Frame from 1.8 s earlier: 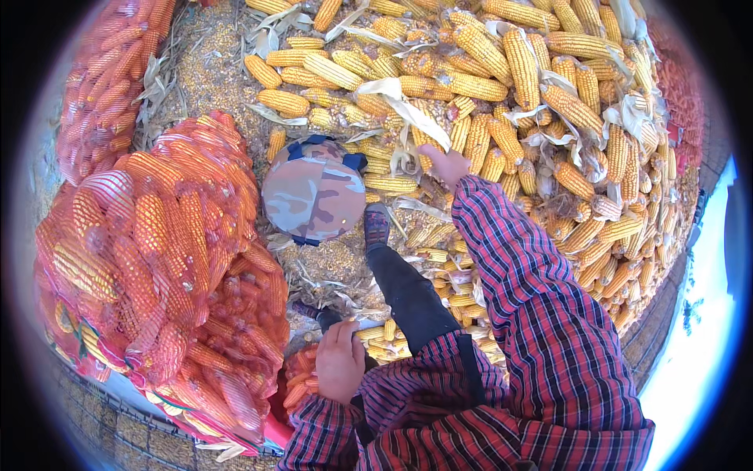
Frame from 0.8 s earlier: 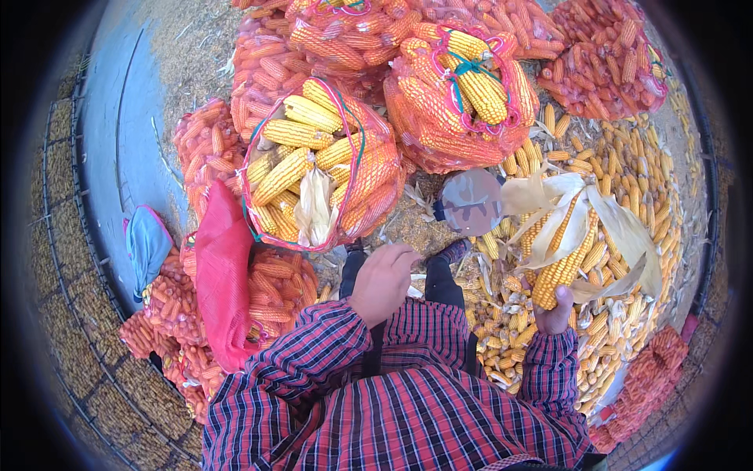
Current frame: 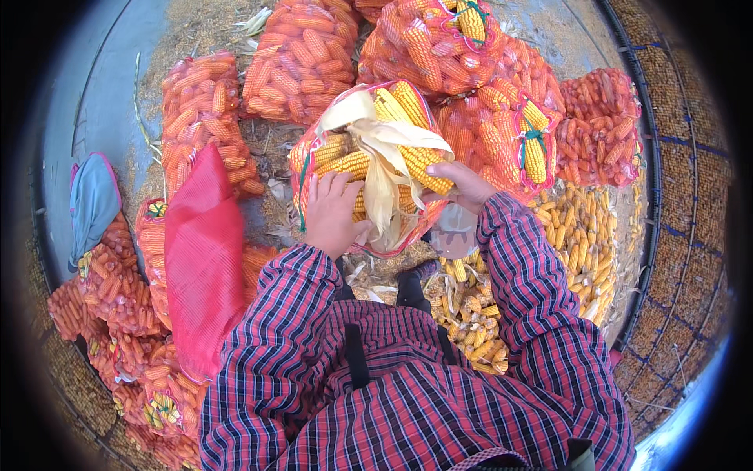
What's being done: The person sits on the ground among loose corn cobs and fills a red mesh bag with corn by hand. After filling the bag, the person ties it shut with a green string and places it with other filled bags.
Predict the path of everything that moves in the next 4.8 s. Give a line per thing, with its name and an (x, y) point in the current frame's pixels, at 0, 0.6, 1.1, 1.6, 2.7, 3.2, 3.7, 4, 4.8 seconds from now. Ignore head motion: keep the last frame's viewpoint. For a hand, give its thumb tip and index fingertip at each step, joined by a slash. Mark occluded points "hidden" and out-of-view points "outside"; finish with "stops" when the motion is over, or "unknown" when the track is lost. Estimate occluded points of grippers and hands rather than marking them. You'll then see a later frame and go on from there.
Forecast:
corn cobs with pale husks: (406, 151) (423, 157) (421, 158) (428, 185) (415, 191) (415, 191) (415, 191) (415, 191) hidden
corn-filled mesh bag with green drawstring: (367, 167) (365, 166) (351, 170) (356, 177) (370, 176) (378, 173) (375, 177) (382, 176) (378, 180)
left hand: (362, 215)/(357, 176) (424, 193)/(412, 152) (420, 188)/(397, 147) (431, 207)/(422, 171) (296, 189)/(302, 195) (355, 191)/(363, 193) (426, 206)/(417, 200) (400, 187)/(392, 193) (423, 194)/(430, 187)
right hand: (430, 170)/(418, 167) (421, 222)/(432, 211) (417, 190)/(424, 184) (457, 198)/(456, 194) (462, 144)/(459, 150) (466, 154)/(468, 167) (408, 209)/(397, 216) (434, 173)/(432, 189) (401, 221)/(400, 212)

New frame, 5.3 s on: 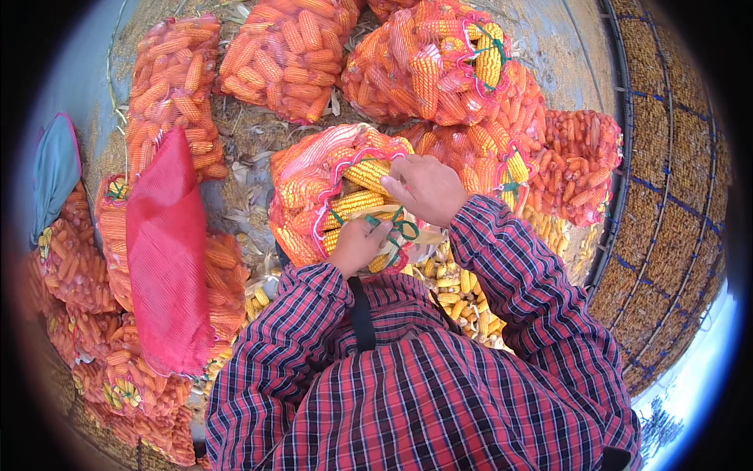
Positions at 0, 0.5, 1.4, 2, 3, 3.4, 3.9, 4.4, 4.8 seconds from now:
corn-filled mesh bag with green drawstring: (347, 198) (359, 198) (356, 199) (363, 200) (363, 203) (353, 196) (352, 200) stops
left hand: (388, 226)/(386, 242) (378, 239)/(383, 231) (371, 239)/(368, 237) (392, 252)/(390, 262) (398, 267)/(395, 279) (334, 223)/(342, 239) (367, 236)/(371, 224) (377, 230)/(375, 227) (373, 227)/(367, 240)
right hand: (385, 194)/(397, 190) (396, 236)/(398, 232) (381, 215)/(381, 219) (398, 243)/(410, 259) (388, 240)/(398, 263) (372, 217)/(383, 225) (371, 232)/(370, 237) (394, 199)/(389, 212) (377, 198)/(371, 182)

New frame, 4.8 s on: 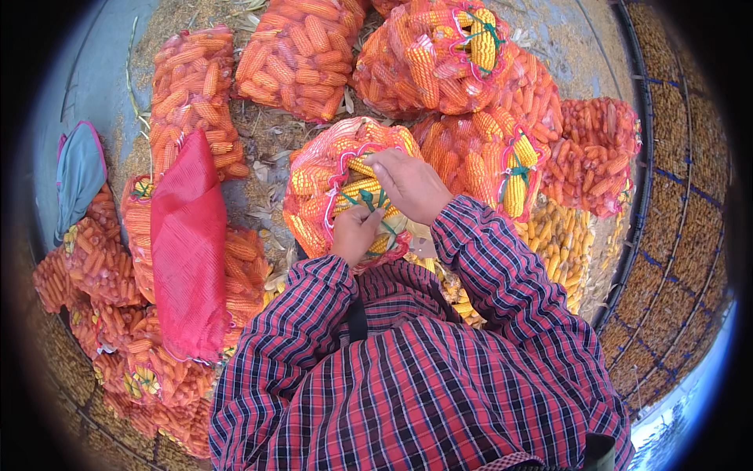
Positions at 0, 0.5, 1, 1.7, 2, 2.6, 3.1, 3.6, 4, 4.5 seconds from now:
left hand: (380, 214)/(375, 227) (378, 212)/(377, 222) (374, 225)/(372, 217) (369, 224)/(366, 211) (368, 220)/(363, 214) (369, 225)/(368, 219) (364, 235)/(365, 230) (350, 235)/(349, 229) (323, 233)/(336, 210) (365, 272)/(379, 263)
right hand: (376, 181)/(370, 167) (395, 224)/(396, 222) (387, 210)/(381, 206) (377, 215)/(369, 206) (379, 216)/(372, 211) (380, 217)/(376, 207) (379, 218)/(373, 206) (384, 208)/(382, 199) (398, 275)/(400, 269) (365, 323)/(364, 318)

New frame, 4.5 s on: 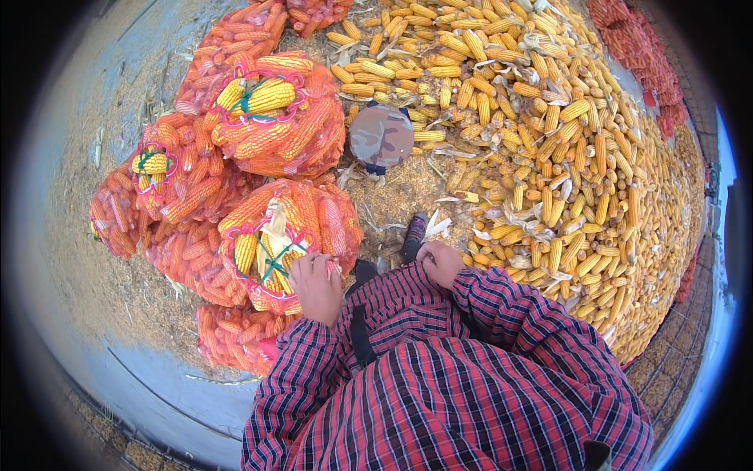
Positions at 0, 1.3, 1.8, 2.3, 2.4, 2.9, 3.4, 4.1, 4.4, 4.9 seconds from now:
round camouflage stool: (381, 137) (381, 137) (381, 137) (380, 146) (379, 146) (414, 144) (441, 129) (442, 165) (430, 194) (448, 212)
bundle of empty red mesh bags: (266, 351) (266, 351) (266, 351) (266, 351) (266, 351) (266, 351) (266, 351) (266, 351) (342, 383) (342, 388)
left hand: (335, 272)/(327, 258) (282, 84)/(268, 66) (263, 100)/(254, 87) (266, 91)/(251, 85) (268, 91)/(254, 84) (277, 101)/(264, 86) (377, 133)/(366, 120) (411, 357)/(400, 363) (391, 403)/(379, 414) (363, 441)/(363, 438)
right hand: (427, 259)/(422, 258) (471, 212)/(468, 214) (410, 144)/(410, 142) (409, 136)/(412, 136) (408, 144)/(413, 144) (417, 169)/(430, 176) (476, 133)/(484, 138) (466, 150)/(470, 144) (467, 171)/(475, 168) (481, 206)/(486, 205)

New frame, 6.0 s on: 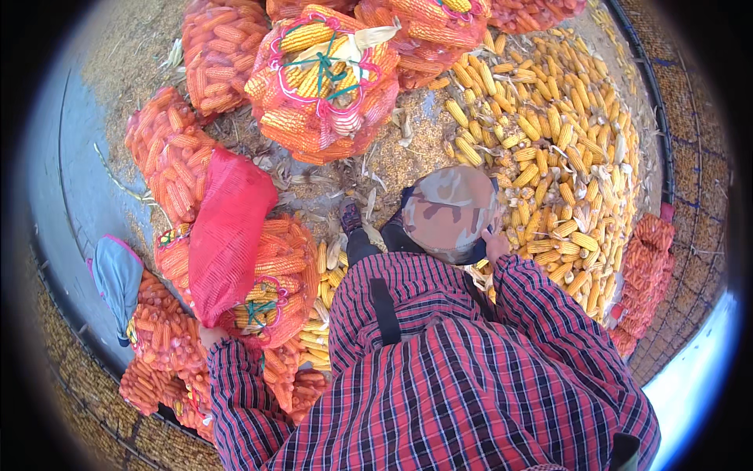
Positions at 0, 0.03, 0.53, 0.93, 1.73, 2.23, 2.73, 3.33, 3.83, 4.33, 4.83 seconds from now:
round camouflage stool: (451, 212) (449, 213) (462, 230) (457, 282) (413, 304) (358, 268) (345, 249) (360, 202) (379, 199) (386, 201) (386, 201)
bundle of empty red mesh bags: (228, 235) (229, 236) (372, 223) (429, 145) (479, 63) (485, 64) (491, 72) (471, 54) (448, 55) (439, 73) (452, 118)
left hand: (214, 317)/(203, 316) (205, 319)/(196, 316) (306, 290)/(306, 249) (469, 67)/(461, 59) (557, 61)/(542, 48) (568, 85)/(555, 72) (576, 127)/(564, 110) (559, 77)/(537, 52) (532, 66)/(508, 44) (495, 67)/(476, 57) (487, 95)/(482, 94)
right hand: (485, 236)/(484, 238) (483, 237)/(482, 239) (479, 260)/(479, 262) (456, 313)/(456, 317) (358, 325)/(352, 329) (321, 274)/(313, 278) (319, 260)/(316, 261) (313, 250)/(311, 248) (329, 261)/(325, 260) (346, 275)/(341, 276) (437, 234)/(434, 231)

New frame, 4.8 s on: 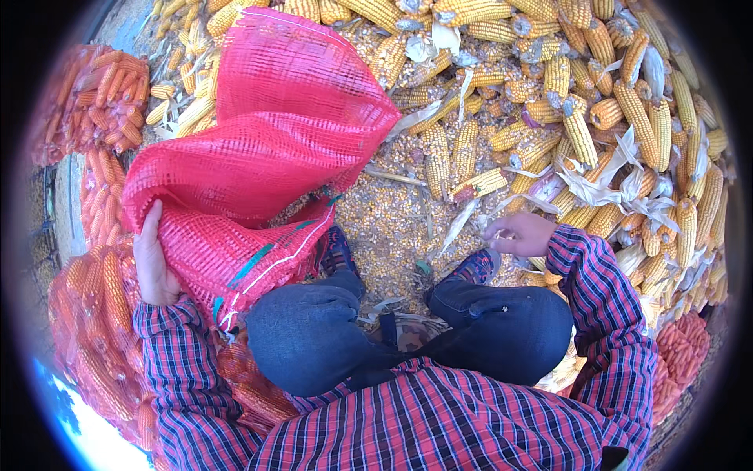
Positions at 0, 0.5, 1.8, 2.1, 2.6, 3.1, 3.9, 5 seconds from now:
bundle of empty red mesh bags: (265, 171) (269, 177) (191, 238) (206, 224) (87, 309) (81, 312) (78, 406) (78, 406)
single empty red mesh bag: hidden hidden (241, 206) (272, 152) (376, 103) (386, 124) (390, 127) (392, 247)
left hand: (154, 200)/(165, 190) (198, 196)/(201, 158) (139, 245)/(167, 201) (149, 265)/(147, 255) unknown
right hand: (493, 249)/(487, 242) (265, 206)/(274, 156) (151, 93)/(168, 113) (225, 85)/(238, 72) (490, 90)/(476, 85) (486, 94)/(470, 90) (464, 95)/(466, 86) (389, 199)/(373, 161)

